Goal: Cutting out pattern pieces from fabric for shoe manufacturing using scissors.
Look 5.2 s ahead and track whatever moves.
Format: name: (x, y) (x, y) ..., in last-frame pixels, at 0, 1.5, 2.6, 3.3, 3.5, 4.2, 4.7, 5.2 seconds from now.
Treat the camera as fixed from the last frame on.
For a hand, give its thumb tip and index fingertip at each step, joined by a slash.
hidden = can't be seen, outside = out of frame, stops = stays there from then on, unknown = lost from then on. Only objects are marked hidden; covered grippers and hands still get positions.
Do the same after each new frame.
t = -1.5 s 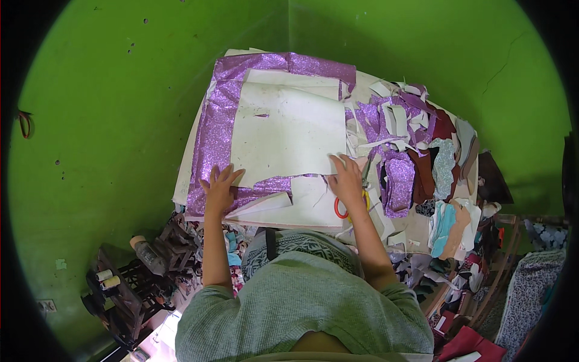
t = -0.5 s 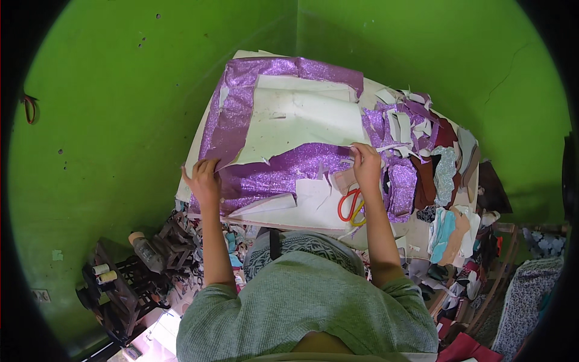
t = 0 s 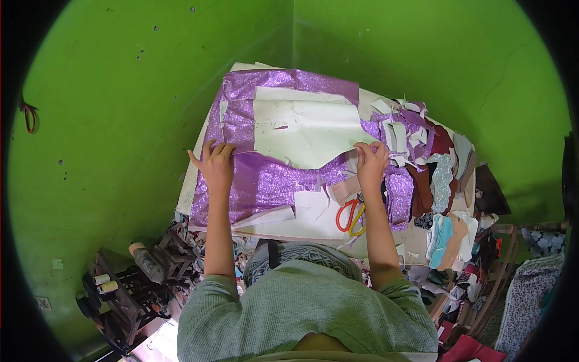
purple glitter fabric sheet: (279, 152) (280, 134) (278, 144) stops
pink shoe pattern template: (345, 188) (345, 188) (359, 181) (328, 164) (310, 161) (314, 170) (306, 185) (333, 163)
left hand: (229, 152)/(231, 145) (286, 110)/(280, 96) (328, 210)/(334, 191) (323, 178)/(320, 169) (296, 172)/(295, 166) (298, 173)/(295, 170) (304, 168)/(302, 168) (325, 156)/(323, 152)
right hand: (362, 152)/(360, 146) (313, 122)/(318, 108) (354, 196)/(353, 182) (328, 193)/(325, 174) (336, 190)/(337, 179) (335, 183)/(338, 177) (330, 196)/(331, 185) (345, 178)/(336, 178)

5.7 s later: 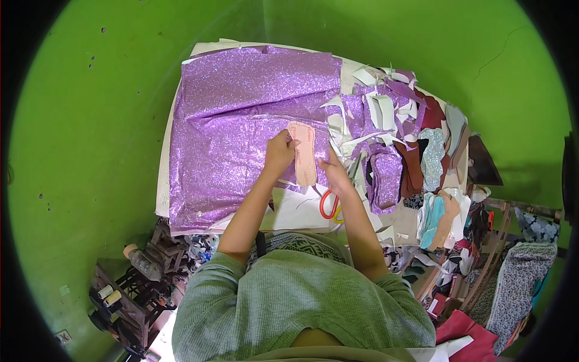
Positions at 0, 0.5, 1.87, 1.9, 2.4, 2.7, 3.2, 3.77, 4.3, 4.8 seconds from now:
pink shoe pattern template: (305, 154) (305, 155) (311, 153) (311, 153) (312, 143) (313, 146) (309, 150) (307, 156) (305, 159) (303, 159)
left hand: (295, 142)/(292, 136) (298, 142)/(292, 135) (304, 142)/(297, 132) (304, 142)/(295, 132) (308, 184)/(308, 193) (299, 169)/(313, 161) (303, 172)/(304, 167) (303, 174)/(305, 169) (302, 176)/(302, 169) (298, 179)/(298, 173)
right hand: (315, 160)/(320, 144) (316, 168)/(319, 147) (317, 163)/(319, 147) (317, 163)/(319, 146) (317, 158)/(321, 138) (319, 159)/(322, 143) (313, 149)/(311, 141) (312, 135)/(307, 136) (312, 133)/(307, 134) (333, 185)/(344, 178)

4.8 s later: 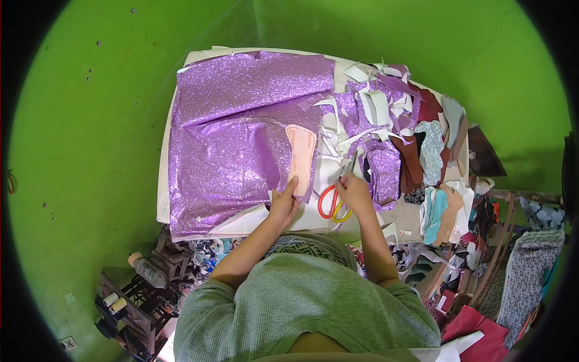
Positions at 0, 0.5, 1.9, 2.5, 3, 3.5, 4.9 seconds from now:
pink shoe pattern template: (301, 159) (292, 167) (292, 173) (291, 174) (290, 176) (291, 177) (290, 183)
scissors with red and yellow handles: (340, 191) (349, 188) (342, 185) (343, 177) (341, 167) (336, 166) (319, 156)
left hand: (296, 179)/(296, 173) (284, 188)/(284, 181) (282, 194)/(283, 190) (280, 197)/(280, 193) (279, 199)/(279, 194) (278, 199)/(279, 199) (276, 204)/(277, 201)
right hand: (332, 184)/(344, 177) (342, 199)/(359, 182) (352, 188)/(329, 185) (351, 193)/(333, 182) (351, 179)/(333, 172) (345, 175)/(328, 173) (324, 154)/(318, 168)

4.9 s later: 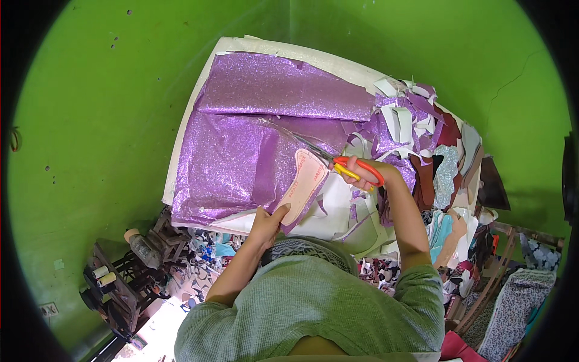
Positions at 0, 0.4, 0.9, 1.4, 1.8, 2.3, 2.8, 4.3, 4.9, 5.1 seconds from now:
pink shoe pattern template: (305, 186) (305, 184) (307, 180) (311, 174) (316, 170) (321, 175) (322, 177) (329, 170) stops
scissors with red and yellow handles: (339, 163) (340, 162) (356, 189) (353, 196) stops
left hand: (288, 204)/(289, 201) (288, 204)/(288, 199) (293, 200)/(294, 196) (300, 195)/(302, 190) (299, 196)/(306, 193) (297, 210)/(300, 219) (329, 133)/(333, 134) (325, 143)/(334, 139) (327, 143)/(336, 139) (325, 143)/(339, 138)
right hand: (345, 162)/(334, 175) (344, 162)/(335, 171) (347, 205)/(360, 185) (331, 190)/(337, 182) (318, 176)/(317, 167) (323, 179)/(327, 167) (326, 183)/(339, 166) (331, 190)/(349, 176) (316, 204)/(335, 188) (317, 203)/(337, 188)

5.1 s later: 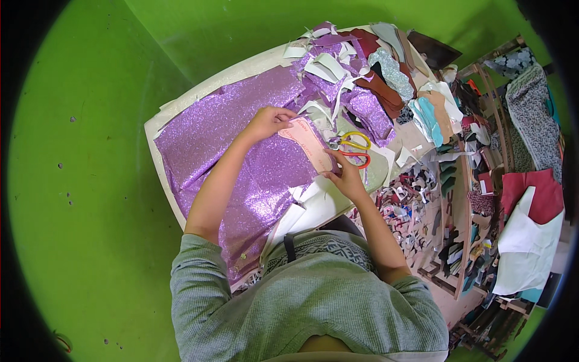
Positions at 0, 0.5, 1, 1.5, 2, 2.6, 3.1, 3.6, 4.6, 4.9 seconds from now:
left hand: (291, 128)/(296, 116) (284, 143)/(300, 118) (290, 133)/(297, 115) (284, 144)/(300, 120) (288, 142)/(303, 118) (290, 130)/(300, 116) (296, 127)/(300, 129) (295, 129)/(298, 122) (275, 148)/(298, 118) (275, 147)/(298, 118)

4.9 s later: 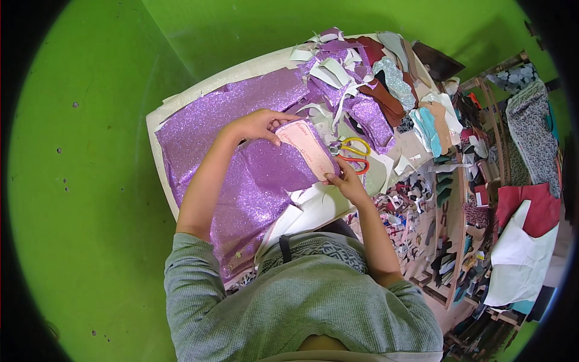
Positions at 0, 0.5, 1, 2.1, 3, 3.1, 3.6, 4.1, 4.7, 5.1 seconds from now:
left hand: (276, 148)/(300, 120) (279, 144)/(301, 118) (286, 137)/(301, 119) (288, 135)/(292, 125) (299, 134)/(305, 126) (299, 134)/(305, 126) (296, 133)/(304, 124) (295, 133)/(303, 124) (296, 133)/(303, 125) (295, 128)/(301, 120)
right hand: (328, 175)/(326, 159) (327, 174)/(326, 159) (326, 174)/(326, 160) (327, 174)/(326, 159) (332, 173)/(328, 163) (329, 174)/(328, 160) (324, 175)/(329, 148) (323, 176)/(320, 169) (322, 175)/(321, 170) (326, 169)/(320, 165)

